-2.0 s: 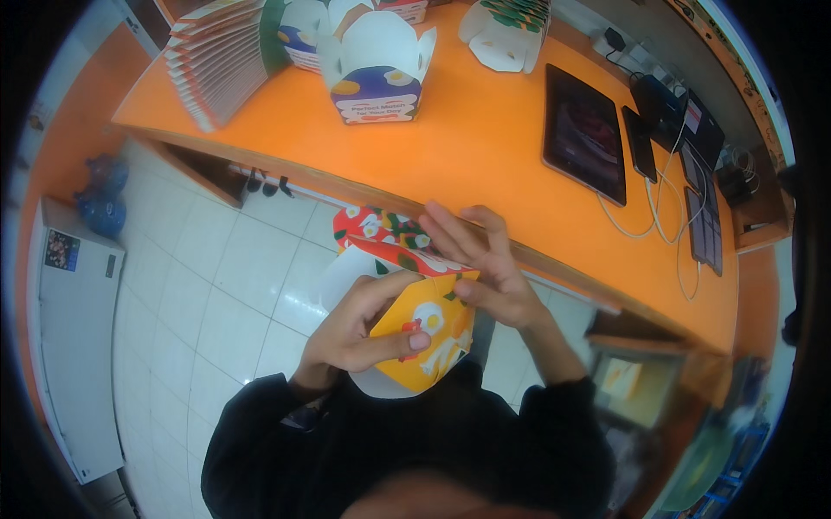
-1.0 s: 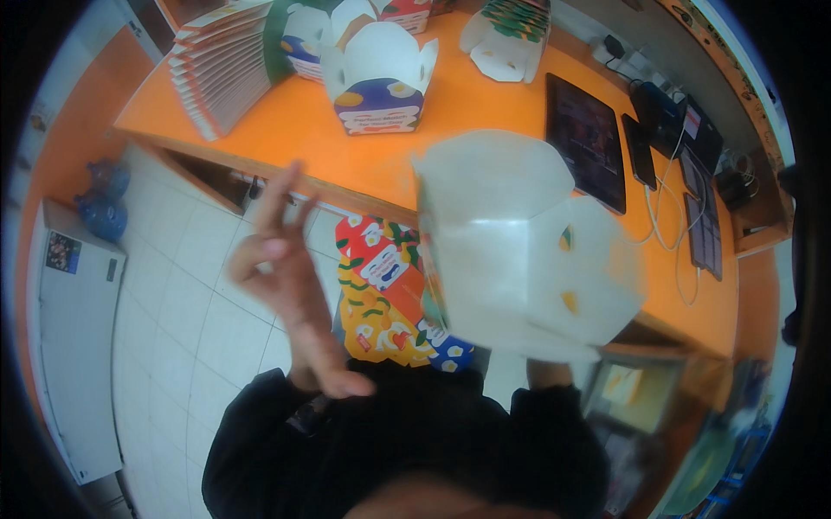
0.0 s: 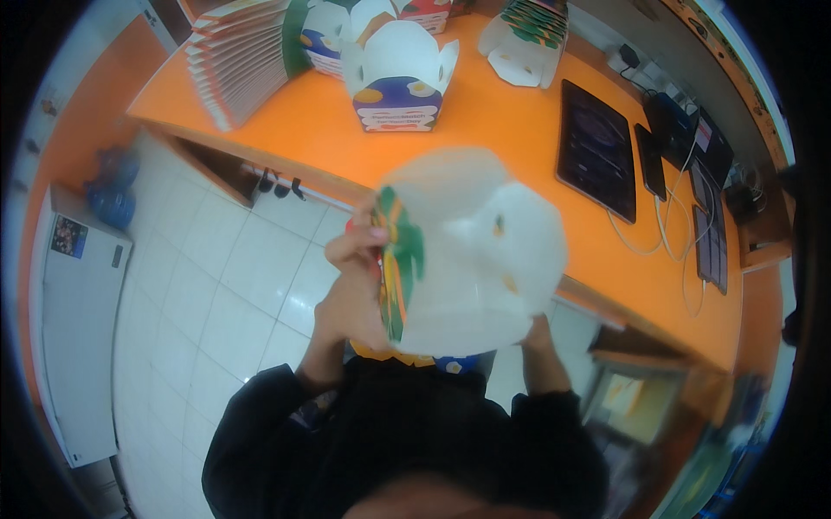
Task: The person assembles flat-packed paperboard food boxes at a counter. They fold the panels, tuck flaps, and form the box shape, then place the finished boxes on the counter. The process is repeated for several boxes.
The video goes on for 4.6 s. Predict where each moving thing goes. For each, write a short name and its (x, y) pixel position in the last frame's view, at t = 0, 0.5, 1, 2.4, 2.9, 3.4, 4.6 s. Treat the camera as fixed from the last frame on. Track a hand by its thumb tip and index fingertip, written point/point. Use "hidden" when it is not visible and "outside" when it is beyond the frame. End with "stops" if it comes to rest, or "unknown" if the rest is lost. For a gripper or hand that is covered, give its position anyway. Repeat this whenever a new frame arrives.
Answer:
colorful paperboard food box: (465, 257) (524, 153) (441, 128) stops
colorful paperboard food box: (415, 358) (415, 358) (415, 358) (415, 358) (415, 358) (411, 280) (526, 269)
left hand: (424, 334)/(362, 210) (420, 259)/(367, 174) (376, 258)/(371, 238) (384, 291)/(367, 247) (382, 293)/(366, 246) (385, 292)/(367, 240) (403, 284)/(387, 277)
right hand: (449, 335)/(504, 215) (493, 234)/(584, 148) (466, 204)/(521, 140) (457, 414)/(460, 404) (456, 416)/(458, 405) (447, 257)/(454, 254) (448, 284)/(449, 260)

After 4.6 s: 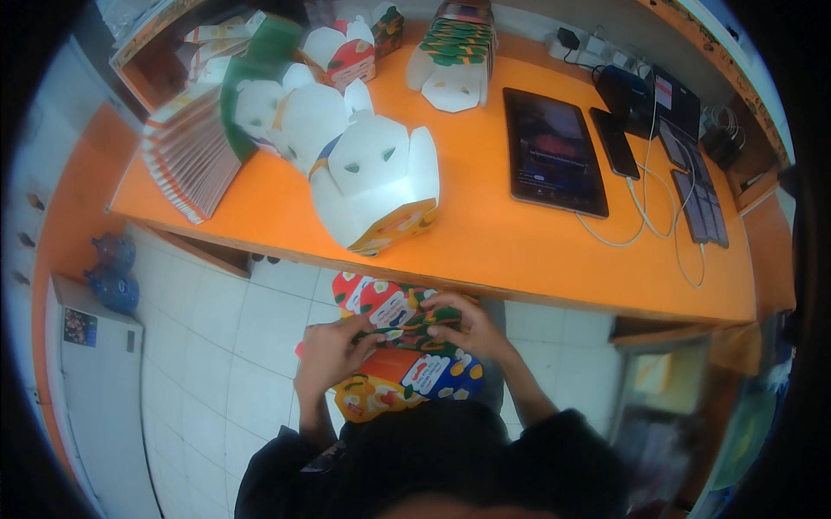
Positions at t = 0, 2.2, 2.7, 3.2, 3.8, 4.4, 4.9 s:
colorful paperboard food box: (396, 361) (393, 360) (394, 367) (393, 360) (360, 376) (311, 307) (293, 328)
left hand: (383, 340)/(366, 337) (402, 369)/(374, 316) (406, 351)/(410, 328) (416, 365)/(410, 329) (333, 422)/(335, 346) (361, 390)/(366, 338) (354, 430)/(371, 370)
right hand: (428, 330)/(424, 306) (448, 304)/(450, 284) (442, 313)/(427, 315) (441, 327)/(436, 303) (417, 429)/(417, 405) (387, 364)/(408, 361) (383, 423)/(391, 273)

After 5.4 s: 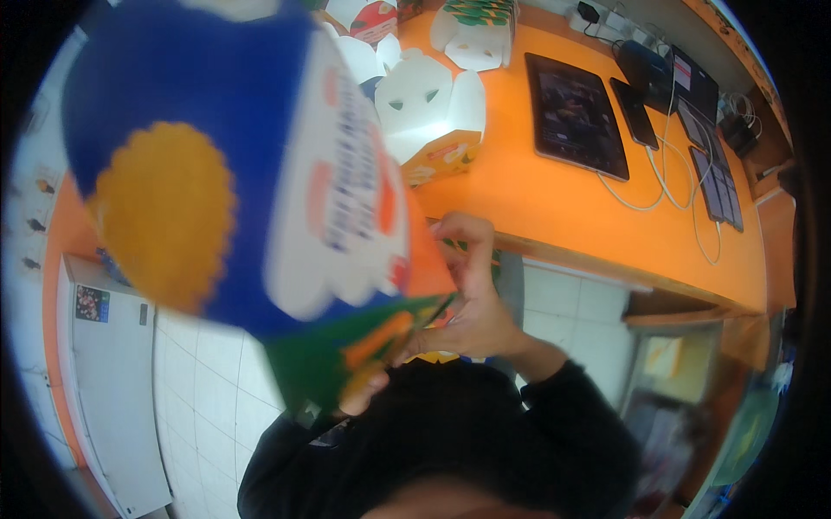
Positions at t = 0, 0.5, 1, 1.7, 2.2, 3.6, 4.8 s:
colorful paperboard food box: (318, 247) (323, 237) (388, 315) (377, 319) (384, 322) (398, 324) (392, 309)
left hand: (339, 376)/(354, 302) (330, 383)/(321, 309) (375, 418)/(360, 377) (354, 374)/(381, 320) (345, 381)/(348, 338) (389, 304)/(393, 275) (388, 301)/(380, 268)
right hand: (393, 354)/(429, 221) (386, 349)/(422, 245) (398, 389)/(360, 287) (394, 350)/(373, 253) (388, 345)/(370, 257) (431, 295)/(423, 296) (419, 279)/(404, 240)

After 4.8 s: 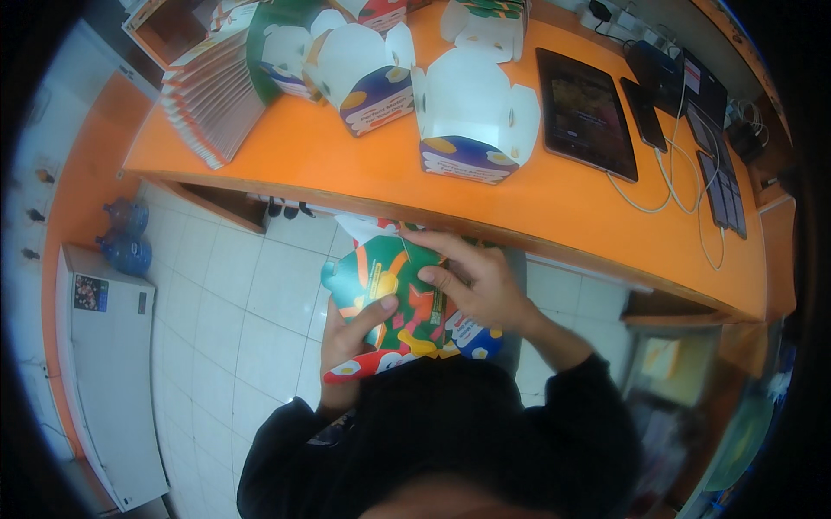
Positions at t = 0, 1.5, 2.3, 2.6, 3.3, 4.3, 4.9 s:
colorful paperboard food box: (396, 305) (403, 288) (416, 287) (407, 282) (403, 287) (382, 277) (348, 248)
left hand: (392, 297)/(384, 262) (384, 346)/(395, 299) (418, 313)/(418, 268) (407, 315)/(418, 282) (398, 287)/(373, 278) (360, 292)/(355, 251) (359, 302)/(349, 269)
right hand: (424, 275)/(409, 234) (403, 317)/(388, 228) (427, 286)/(418, 224) (426, 294)/(418, 229) (430, 293)/(427, 273) (422, 325)/(419, 303) (405, 294)/(418, 280)

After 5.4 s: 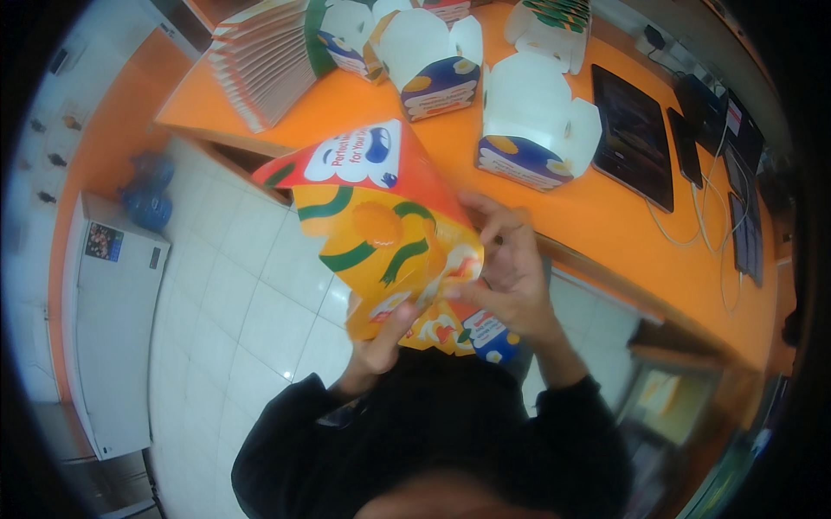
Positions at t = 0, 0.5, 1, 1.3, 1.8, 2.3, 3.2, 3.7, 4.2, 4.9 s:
colorful paperboard food box: (390, 231) (422, 247) (412, 300) (416, 302) (439, 285) (454, 275) (446, 305) (443, 275) (439, 290) (455, 299)
left hand: (408, 308)/(409, 264) (438, 306)/(441, 255) (397, 315)/(413, 283) (408, 313)/(423, 280) (420, 331)/(421, 314) (425, 316)/(416, 310) (444, 296)/(430, 268) (447, 285)/(444, 254) (443, 277)/(436, 249) (445, 281)/(446, 252)
right hand: (449, 293)/(482, 243) (427, 305)/(461, 209) (441, 300)/(432, 239) (443, 303)/(435, 242) (446, 308)/(438, 238) (452, 286)/(462, 216) (477, 274)/(474, 254) (486, 251)/(480, 233) (486, 260)/(468, 247) (501, 267)/(486, 275)

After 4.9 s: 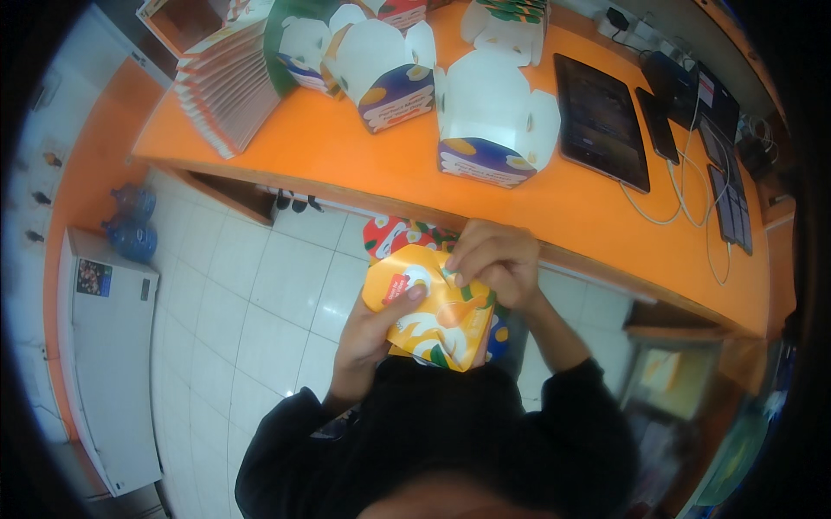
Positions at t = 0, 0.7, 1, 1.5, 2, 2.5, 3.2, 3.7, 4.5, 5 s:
colorful paperboard food box: (432, 305) (419, 319) (419, 322) (411, 314) (401, 320) (418, 282) (403, 288) (432, 304) (444, 293) (492, 292)
left hand: (419, 288)/(420, 258) (419, 322)/(417, 299) (424, 325)/(417, 313) (423, 304)/(408, 303) (423, 317)/(405, 318) (301, 330)/(398, 282) (412, 324)/(416, 277) (436, 363)/(445, 339) (410, 370)/(350, 204) (449, 344)/(402, 196)
right hand: (475, 268)/(460, 277) (461, 300)/(426, 244) (469, 317)/(434, 275) (449, 312)/(424, 267) (446, 299)/(422, 277) (463, 281)/(440, 279) (437, 318)/(428, 246) (468, 349)/(448, 260) (466, 380)/(500, 286) (464, 366)/(502, 268)

